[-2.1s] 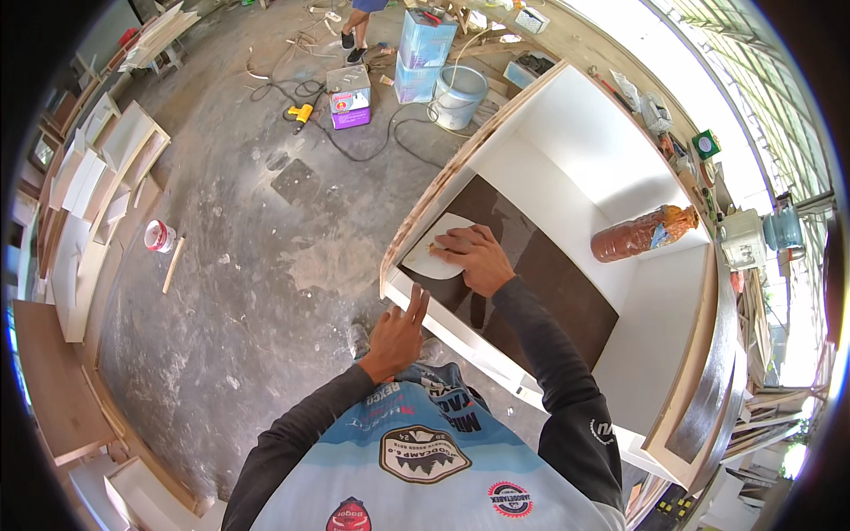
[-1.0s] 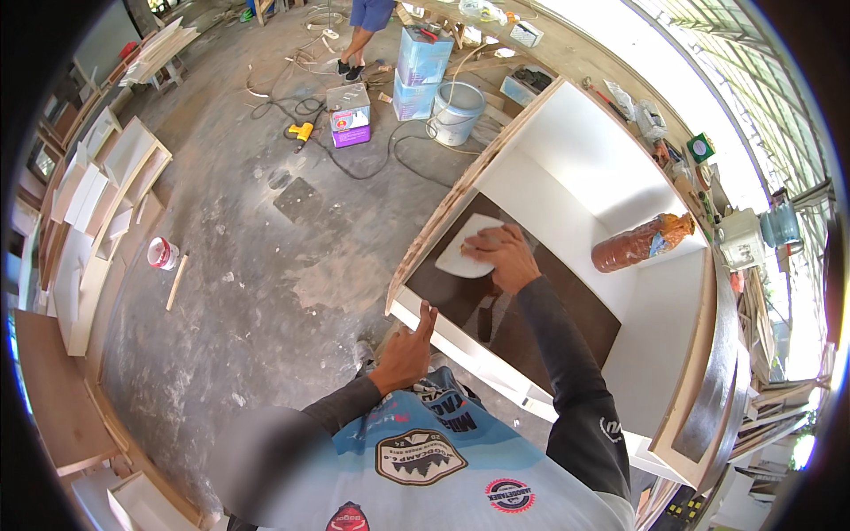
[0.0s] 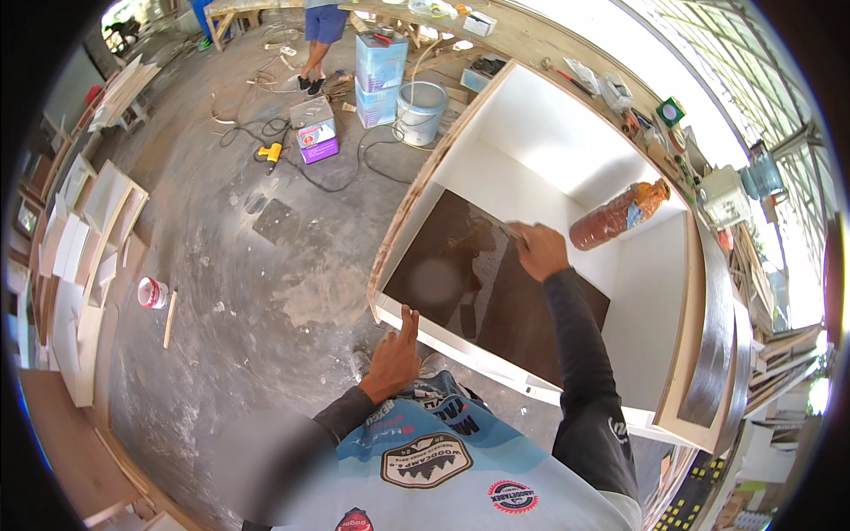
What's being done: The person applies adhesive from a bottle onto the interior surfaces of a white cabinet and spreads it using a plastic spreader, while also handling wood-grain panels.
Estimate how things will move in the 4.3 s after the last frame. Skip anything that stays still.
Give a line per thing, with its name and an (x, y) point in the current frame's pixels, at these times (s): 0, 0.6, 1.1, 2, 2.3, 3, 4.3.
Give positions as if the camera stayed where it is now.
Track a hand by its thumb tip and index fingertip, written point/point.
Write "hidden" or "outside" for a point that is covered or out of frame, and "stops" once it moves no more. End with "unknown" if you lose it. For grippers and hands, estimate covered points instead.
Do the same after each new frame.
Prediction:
white plastic spreader: (514, 231) (436, 235) (447, 274) (468, 213) (463, 218) (433, 289) (507, 240)
left hand: (413, 357)/(412, 315) (391, 347)/(392, 312) (380, 338)/(388, 316) (395, 339)/(401, 311) (393, 343)/(398, 317) (379, 336)/(390, 326) (394, 344)/(411, 313)
right hand: (521, 240)/(509, 224) (452, 249)/(444, 237) (471, 297)/(459, 273) (476, 229)/(478, 218) (473, 235)/(472, 228) (446, 308)/(443, 303) (510, 256)/(512, 241)

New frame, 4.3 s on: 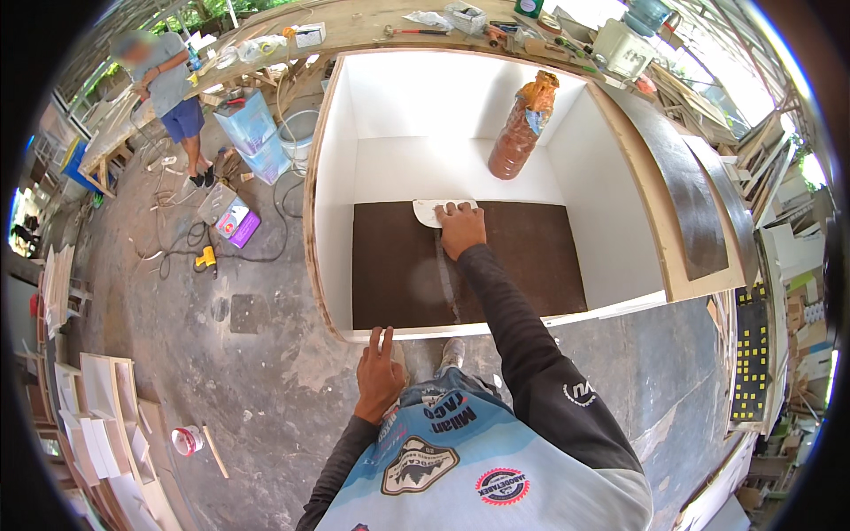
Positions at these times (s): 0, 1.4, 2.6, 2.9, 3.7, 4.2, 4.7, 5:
white plastic spreader: (436, 212) (509, 268) (516, 269) (522, 268) (468, 304) (511, 277) (433, 333) (515, 313)
left hand: (393, 364)/(390, 330) (388, 363)/(386, 330) (383, 361)/(383, 333) (383, 362)/(384, 337) (398, 353)/(398, 334) (380, 338)/(381, 323) (370, 341)/(371, 326) (387, 344)/(392, 330)
right hand: (447, 225)/(441, 210) (522, 295)/(519, 266) (545, 278)/(516, 271) (530, 289)/(529, 284) (474, 329)/(477, 301) (515, 299)/(517, 298) (442, 354)/(444, 350) (529, 350)/(526, 323)

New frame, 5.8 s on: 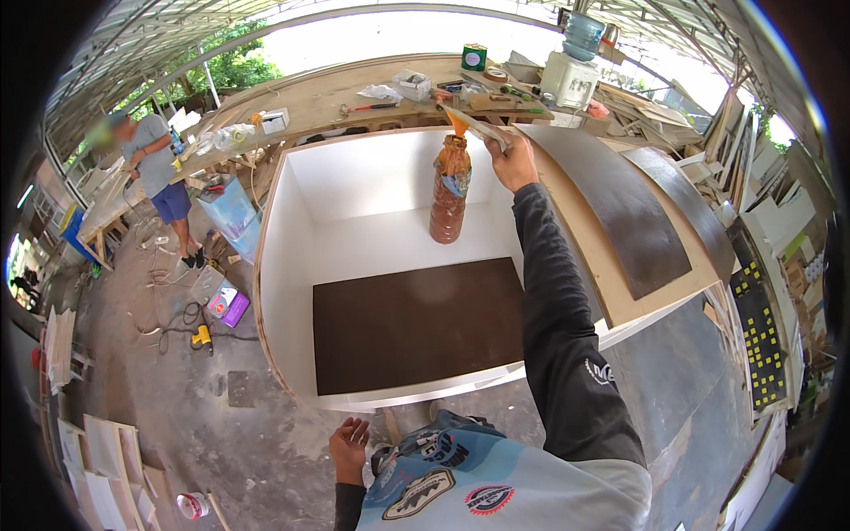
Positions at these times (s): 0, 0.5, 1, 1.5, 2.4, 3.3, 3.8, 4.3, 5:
white plastic spreader: (473, 125) (470, 130) (466, 146) (481, 140) (457, 140) stops
dark brown wood-grain laminate sheet: (420, 327) (420, 327) (420, 327) (421, 324) (437, 321) (428, 330) (488, 480) (644, 489) (661, 433)
left hand: (349, 429)/(351, 419) (365, 419)/(367, 410) (361, 417)/(361, 407) (364, 407)/(364, 395) (327, 404)/(329, 399) (276, 395)/(285, 371) (231, 518)/(223, 494) (474, 481)/(491, 462) (554, 363)/(557, 357)
right hand: (488, 140)/(483, 123) (483, 146)/(473, 129) (487, 166)/(475, 145) (510, 163)/(496, 142) (510, 377)/(506, 372) (528, 363)/(516, 354) (575, 476)/(545, 466) (649, 521)/(643, 507) (648, 492)/(648, 477)

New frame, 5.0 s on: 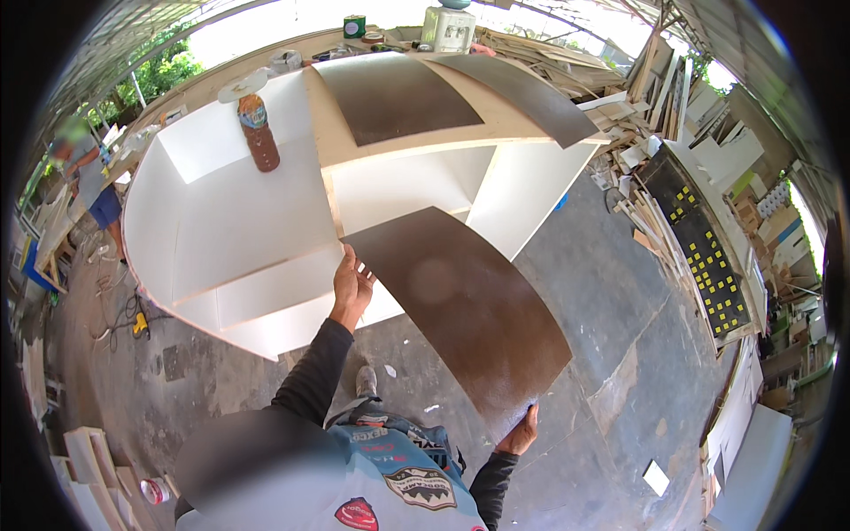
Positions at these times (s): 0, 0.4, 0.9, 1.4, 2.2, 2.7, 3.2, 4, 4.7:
white plastic spreader: (242, 86) (242, 86) (242, 86) (242, 86) (242, 86) (242, 86) (246, 89) (152, 196) (221, 184)
plastic bottle of amber adhesive: (258, 131) (258, 131) (258, 131) (258, 131) (258, 131) (258, 131) (264, 133) (183, 272) (165, 330)
dark brown wood-grain laminate sheet: (471, 305) (449, 241) (420, 211) (409, 221) stops
left hand: (346, 246)/(361, 246) (356, 223)/(384, 223) (374, 271)/(383, 274) (264, 275)/(269, 270) (212, 174)/(219, 171) (235, 153)/(226, 146) (283, 136)/(261, 117) (206, 266)/(192, 252) (183, 346)/(162, 329)
right hand: (533, 410)/(532, 392) (488, 345)/(488, 329) (445, 274)/(443, 263) (478, 284)/(473, 280) (419, 139)/(422, 139) (485, 131)/(478, 142) (482, 298)/(476, 302) (204, 243)/(191, 196) (282, 192)/(282, 188)

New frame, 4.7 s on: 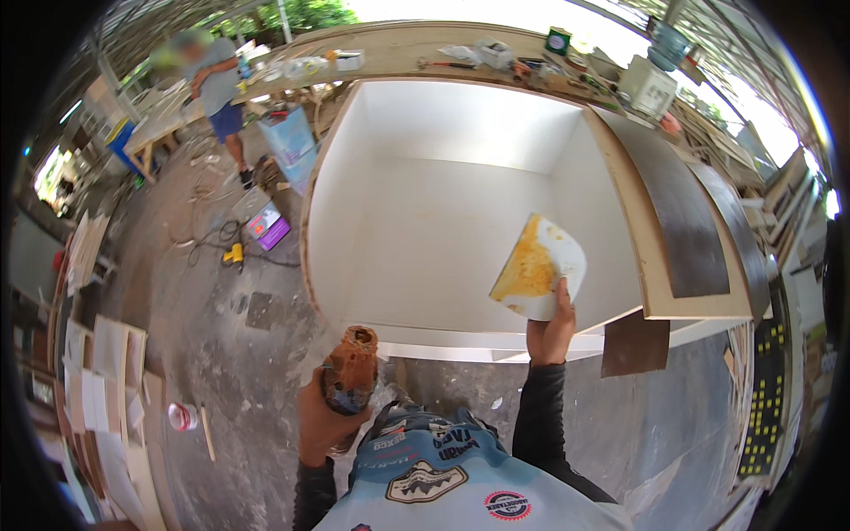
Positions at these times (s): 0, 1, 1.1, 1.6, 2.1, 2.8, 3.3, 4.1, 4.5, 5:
white plastic spreader: (538, 268) (521, 266) (525, 264) (531, 259) (528, 260) (565, 193) (522, 182) (457, 167) (429, 179) (380, 160)
plastic bottle of amber adhesive: (349, 381) (406, 139) (413, 133) (422, 118) (416, 167) (405, 240) (400, 233) (288, 317) (287, 341) (269, 355)
left hand: (371, 408)/(338, 373) (376, 170)/(374, 136) (382, 161)/(381, 129) (390, 140)/(390, 117) (383, 193)/(385, 163) (413, 275)/(392, 220) (412, 264)/(386, 212) (326, 336)/(277, 288) (324, 360)/(287, 317) (305, 370)/(267, 333)
right hand: (567, 284)/(555, 267) (527, 285)/(513, 282) (529, 283)/(513, 280) (526, 281)/(511, 280) (527, 283)/(510, 280) (532, 238)/(529, 221) (513, 226)/(499, 207) (477, 188)/(466, 179) (458, 190)/(447, 188) (404, 177)/(398, 170)

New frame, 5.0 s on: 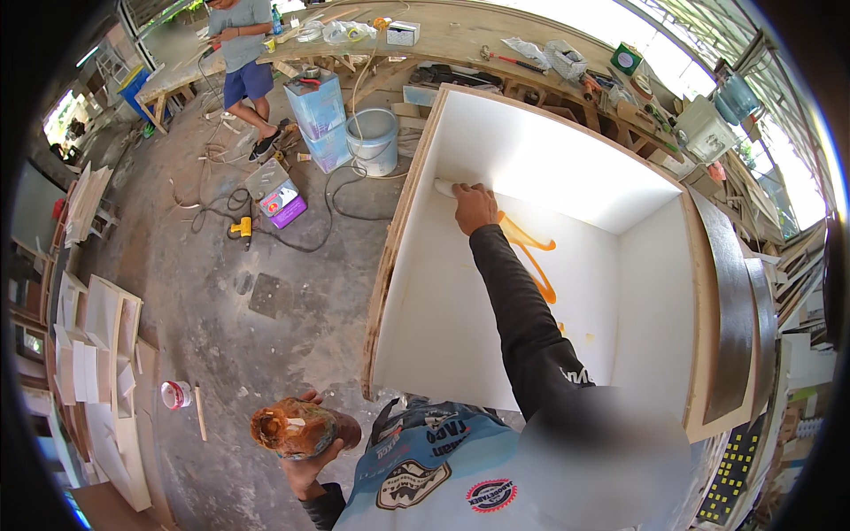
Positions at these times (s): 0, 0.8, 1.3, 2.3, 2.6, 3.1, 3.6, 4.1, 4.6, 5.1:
white plastic spreader: (448, 189) (449, 186) (457, 181) (388, 397) (463, 310) (443, 228) (430, 304) (468, 177) (430, 271) (391, 406)
plastic bottle of amber adhesive: (304, 429) (304, 431) (301, 432) (312, 435) (305, 449) (287, 469) (295, 460) (298, 465) (298, 461) (307, 451)
left hand: (344, 445)/(298, 398) (341, 446)/(297, 401) (337, 447)/(294, 403) (347, 446)/(301, 409) (341, 458)/(289, 425) (316, 469)/(268, 452) (325, 461)/(277, 442) (330, 465)/(278, 446) (326, 461)/(289, 444) (339, 459)/(300, 435)
right hand: (463, 201)/(457, 190) (464, 196)/(458, 191) (469, 188)/(457, 180) (406, 415)/(407, 408) (492, 304)/(462, 302) (478, 224)/(444, 227) (467, 305)/(431, 307) (473, 184)/(460, 174) (452, 284)/(435, 273) (423, 413)/(403, 405)

